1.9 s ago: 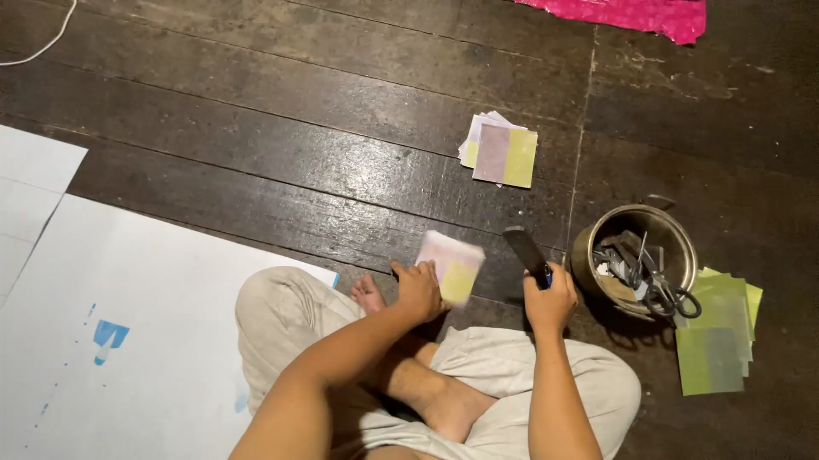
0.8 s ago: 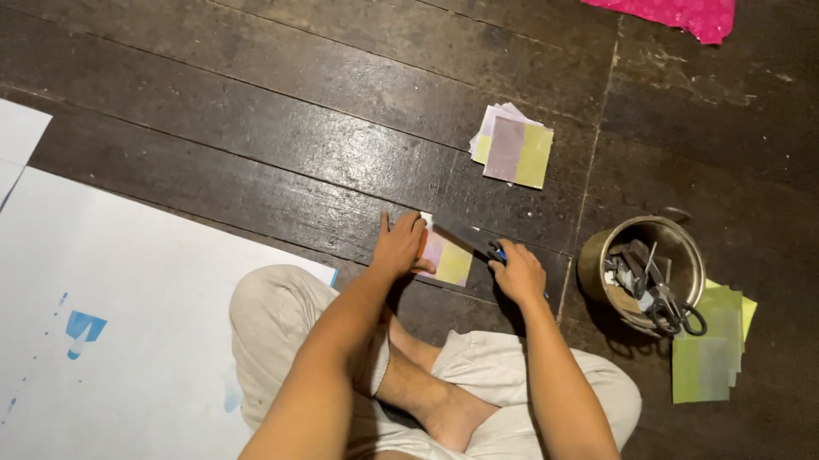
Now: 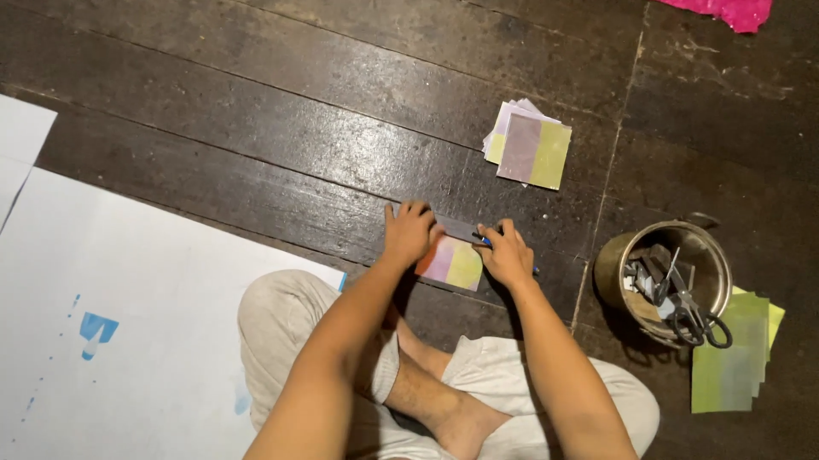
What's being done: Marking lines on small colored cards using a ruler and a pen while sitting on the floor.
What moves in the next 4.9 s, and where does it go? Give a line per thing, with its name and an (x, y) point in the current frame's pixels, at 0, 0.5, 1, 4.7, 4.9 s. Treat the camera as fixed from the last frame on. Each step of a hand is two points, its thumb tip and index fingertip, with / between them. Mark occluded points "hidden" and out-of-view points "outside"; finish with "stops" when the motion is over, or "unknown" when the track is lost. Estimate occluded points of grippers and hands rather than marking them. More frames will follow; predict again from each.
dark metal ruler: (461, 231) (464, 232) (479, 237) (436, 187) (461, 214)
blue pen: (490, 243) (496, 255) (460, 248) (545, 221) (508, 231)
left hand: (441, 227)/(432, 220) (433, 221)/(430, 209) (437, 221)/(430, 209) (612, 340)/(652, 312) (466, 239)/(447, 216)
right hand: (478, 247)/(479, 233) (479, 251)/(474, 257) (443, 244)/(450, 247) (508, 225)/(509, 214) (497, 241)/(507, 217)

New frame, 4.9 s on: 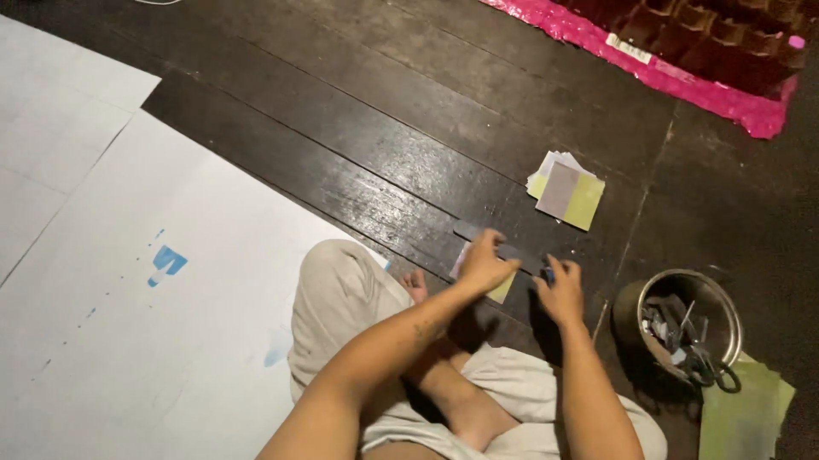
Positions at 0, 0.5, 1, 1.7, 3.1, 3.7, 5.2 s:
dark metal ruler: (504, 249) (511, 245) (595, 249) (585, 248) (498, 239) (500, 241) (509, 254)
blue pen: (549, 273) (545, 262) (606, 288) (597, 289) (544, 262) (546, 263) (521, 267)
lilac and yellow card: (485, 273) (496, 256) (505, 253) (502, 244) (504, 237) (493, 246) (493, 246)
left hand: (517, 265)/(502, 241) (485, 279)/(473, 233) (477, 265)/(461, 238) (491, 267)/(463, 245) (490, 267)/(496, 246) (488, 250)/(490, 239) (482, 227)/(474, 213)
right hand: (536, 281)/(549, 260) (530, 278)/(549, 264) (584, 280)/(595, 283) (574, 282)/(585, 285) (523, 263)/(527, 247) (522, 257)/(528, 247) (510, 262)/(515, 266)

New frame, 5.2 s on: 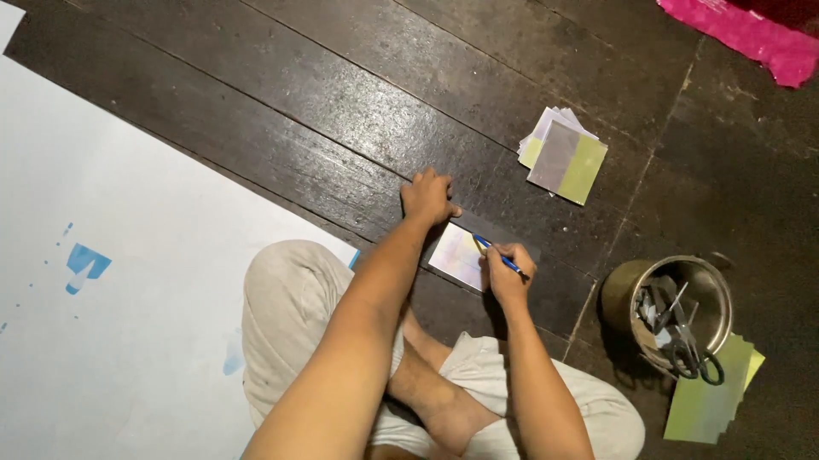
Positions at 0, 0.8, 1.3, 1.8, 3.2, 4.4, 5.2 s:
dark metal ruler: (488, 233) (489, 233) (493, 237) (502, 271) (492, 350) (524, 323) (514, 324)
blue pen: (502, 257) (537, 275) (556, 277) (584, 280) (718, 448) (597, 177) (641, 191)
lilac and yellow card: (463, 253) (463, 253) (463, 253) (463, 253) (804, 409) hidden hidden
lilac and yellow card: (567, 162) (567, 162) (567, 162) (567, 162) (567, 162) (570, 133) (645, 145)
left hand: (456, 212)/(447, 196) (455, 210)/(447, 193) (457, 222)/(450, 198) (453, 273)/(465, 256) (469, 332)/(479, 300) (485, 318)/(497, 305) (481, 323)/(490, 312)
right hand: (489, 252)/(496, 256) (524, 266)/(527, 271) (549, 262)/(557, 256) (571, 270)/(574, 265) (735, 419)/(744, 429) (573, 163)/(594, 180) (636, 168)/(641, 173)

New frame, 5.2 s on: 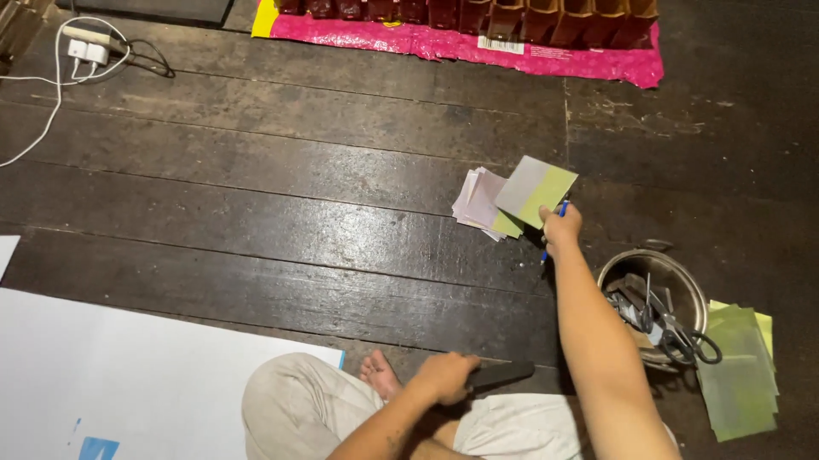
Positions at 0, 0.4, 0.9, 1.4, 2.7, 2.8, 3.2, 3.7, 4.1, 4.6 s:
dark metal ruler: (491, 378) (350, 274) (430, 300) (466, 308) stops
blue pen: (557, 225) (509, 336) (496, 338) (496, 335) (456, 335) (453, 333) (466, 332) (459, 326) (451, 323) (516, 331)
lilac and yellow card: (535, 193) (462, 314) (452, 332) (448, 329) (426, 344) stops
left hand: (462, 387)/(468, 374) (353, 307)/(336, 289) (422, 326)/(424, 299) (450, 320)/(447, 304) (432, 305)/(430, 295) (432, 306)/(429, 295) (436, 307)/(430, 297) stops
right hand: (544, 209)/(550, 212) (489, 321)/(498, 315) (474, 332)/(490, 328) (468, 336)/(491, 333) (443, 336)/(449, 333) (436, 331)/(443, 331) (453, 329)/(458, 330) (445, 324)/(447, 325) (436, 319)/(440, 324) (502, 326)/(505, 329)

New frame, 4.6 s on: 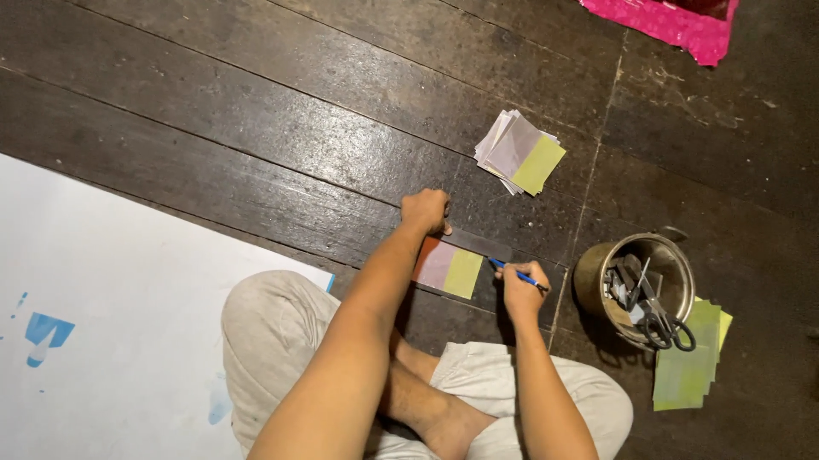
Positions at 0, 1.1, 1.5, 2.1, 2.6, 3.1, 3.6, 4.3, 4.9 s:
dark metal ruler: (471, 243) (526, 241) (528, 229) (523, 229) (512, 235) (463, 231) (463, 235) (463, 239) (474, 247)
blue pen: (520, 275) (549, 278) (548, 270) (544, 270) (535, 272) (504, 258) (506, 259) (516, 258) (462, 254)
lilac and yellow card: (449, 266) (444, 285) (442, 253) (449, 239) (451, 244) (467, 246) (456, 268) stops
left hand: (447, 230)/(442, 215) (442, 294)/(441, 251) (472, 266)/(455, 234) (473, 260)/(452, 227) (453, 256)/(451, 226) (442, 250)/(431, 226) (445, 257)/(435, 225) (431, 225)/(425, 214) (435, 226)/(428, 215)
right hand: (506, 267)/(509, 271) (538, 286)/(557, 278) (536, 278)/(555, 270) (531, 276)/(549, 268) (524, 278)/(538, 269) (494, 261)/(497, 245) (487, 255)/(489, 241) (528, 239)/(505, 236) (446, 248)/(453, 250)

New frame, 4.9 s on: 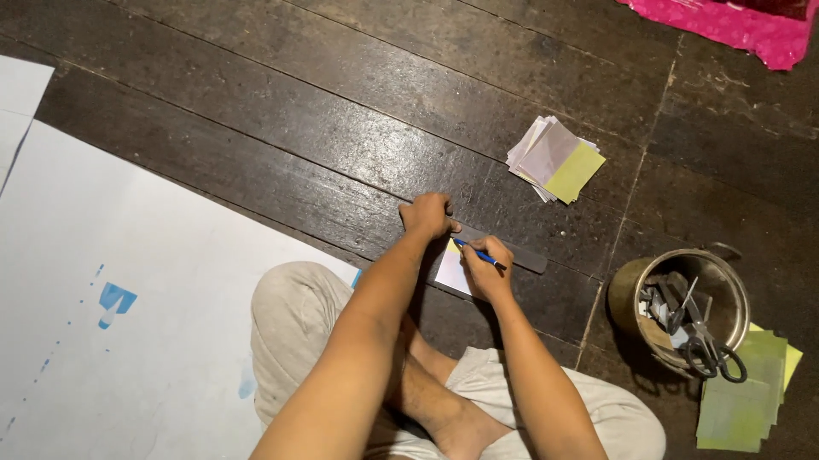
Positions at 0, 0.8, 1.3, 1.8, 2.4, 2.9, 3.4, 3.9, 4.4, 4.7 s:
dark metal ruler: (496, 248) (493, 244) (493, 243) (486, 240) (487, 242) (487, 242) (498, 277) (537, 260) (548, 260) (550, 253)
blue pen: (481, 254) (530, 276) (473, 250) (527, 271) (472, 253) (550, 279) (521, 278) (555, 280) (564, 283) (564, 275)
lilac and yellow card: (462, 264) (462, 264) (462, 264) (462, 264) (462, 264) (462, 264) (462, 264) (462, 269) (465, 250) (463, 246)
left hand: (457, 227)/(450, 216) (453, 226)/(447, 216) (452, 224)/(445, 212) (447, 223)/(440, 214) (445, 223)/(440, 213) (447, 238)/(443, 213) (477, 286)/(476, 269) (456, 278)/(457, 213) (436, 246)/(439, 225) (439, 248)/(444, 229)
right hand: (466, 248)/(472, 250) (516, 267)/(520, 271) (459, 243)/(465, 248) (509, 263)/(514, 265) (458, 246)/(464, 250) (539, 264)/(544, 263) (520, 293)/(519, 264) (540, 283)/(553, 272) (544, 279)/(560, 272) (541, 276)/(563, 264)

